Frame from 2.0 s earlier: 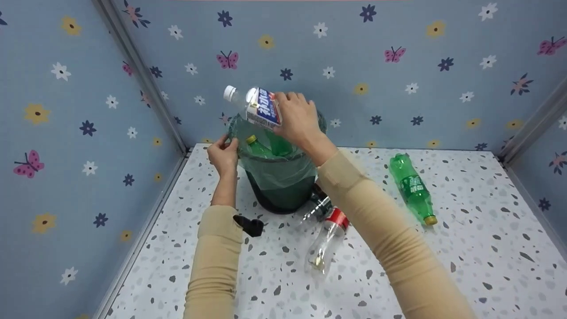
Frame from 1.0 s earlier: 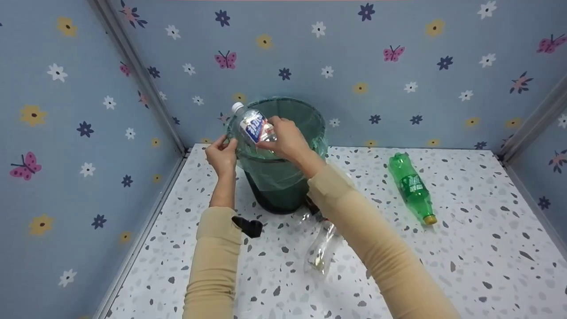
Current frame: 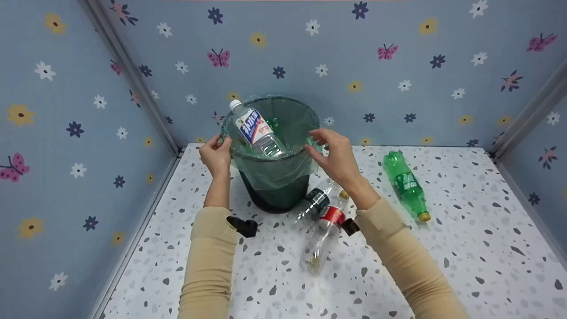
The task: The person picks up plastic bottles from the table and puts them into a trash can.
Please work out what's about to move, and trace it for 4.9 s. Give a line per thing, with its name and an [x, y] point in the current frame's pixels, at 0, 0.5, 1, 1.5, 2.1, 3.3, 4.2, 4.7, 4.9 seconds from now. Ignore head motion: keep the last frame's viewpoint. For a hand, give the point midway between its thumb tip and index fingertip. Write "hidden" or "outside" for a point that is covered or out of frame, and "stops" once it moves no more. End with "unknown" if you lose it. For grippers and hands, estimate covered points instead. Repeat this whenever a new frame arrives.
green soda bottle with yellow cap: [406, 183] [406, 183] [406, 183] [404, 180] [405, 181] [402, 182] [394, 161] [383, 147] [378, 141]
right hand: [302, 137] [339, 160] [376, 174] [399, 178] [406, 187] [410, 191] [406, 174] [398, 161] [394, 154]

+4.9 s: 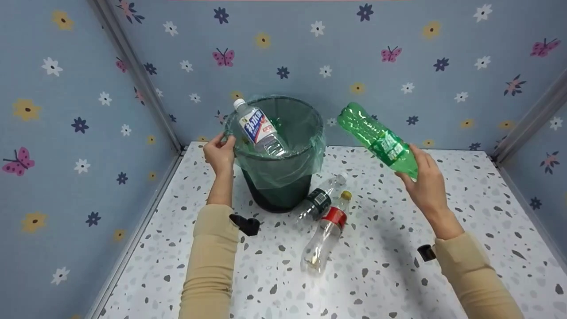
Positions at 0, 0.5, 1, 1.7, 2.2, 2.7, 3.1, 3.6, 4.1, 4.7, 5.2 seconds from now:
green soda bottle with yellow cap: [381, 142] [364, 124] [347, 115] [327, 112] [317, 112] [306, 120] [290, 137] stops
right hand: [397, 156] [384, 137] [368, 121] [344, 109] [331, 110] [312, 101] [309, 100] [313, 114] [327, 140] [339, 179] [342, 197]

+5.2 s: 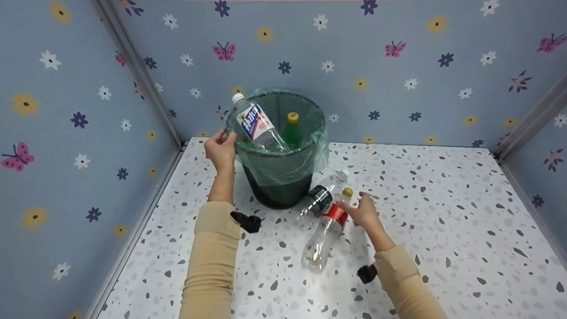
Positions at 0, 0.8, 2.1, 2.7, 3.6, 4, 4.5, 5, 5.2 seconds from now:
clear bottle with red label and yellow cap: [329, 228] [330, 227] [339, 227] [351, 214] [351, 158] [342, 133] [326, 108] [312, 84] [307, 81]
right hand: [344, 193] [336, 205] [342, 207] [354, 188] [346, 131] [335, 105] [319, 76] [306, 53] [300, 48]

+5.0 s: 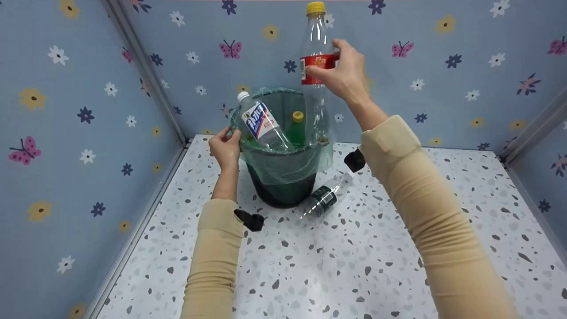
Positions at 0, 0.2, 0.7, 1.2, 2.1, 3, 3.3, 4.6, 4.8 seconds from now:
clear bottle with red label and yellow cap: [318, 83] [313, 80] [302, 87] [305, 103] [293, 123] stops
right hand: [313, 51] [307, 47] [295, 60] [301, 90] [319, 122] [320, 178] [316, 192] [313, 195] [313, 197]

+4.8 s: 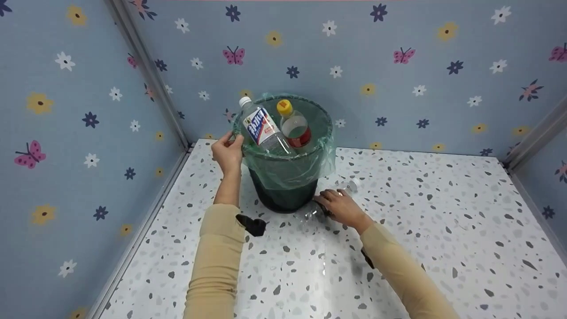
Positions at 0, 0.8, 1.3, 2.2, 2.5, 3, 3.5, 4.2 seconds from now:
clear bottle with dark green label: [326, 202] [323, 206] [326, 204] [310, 174] [298, 147] [290, 106] [301, 92] [315, 94]
right hand: [315, 202] [315, 205] [319, 202] [306, 171] [295, 142] [291, 101] [299, 90] [310, 97]

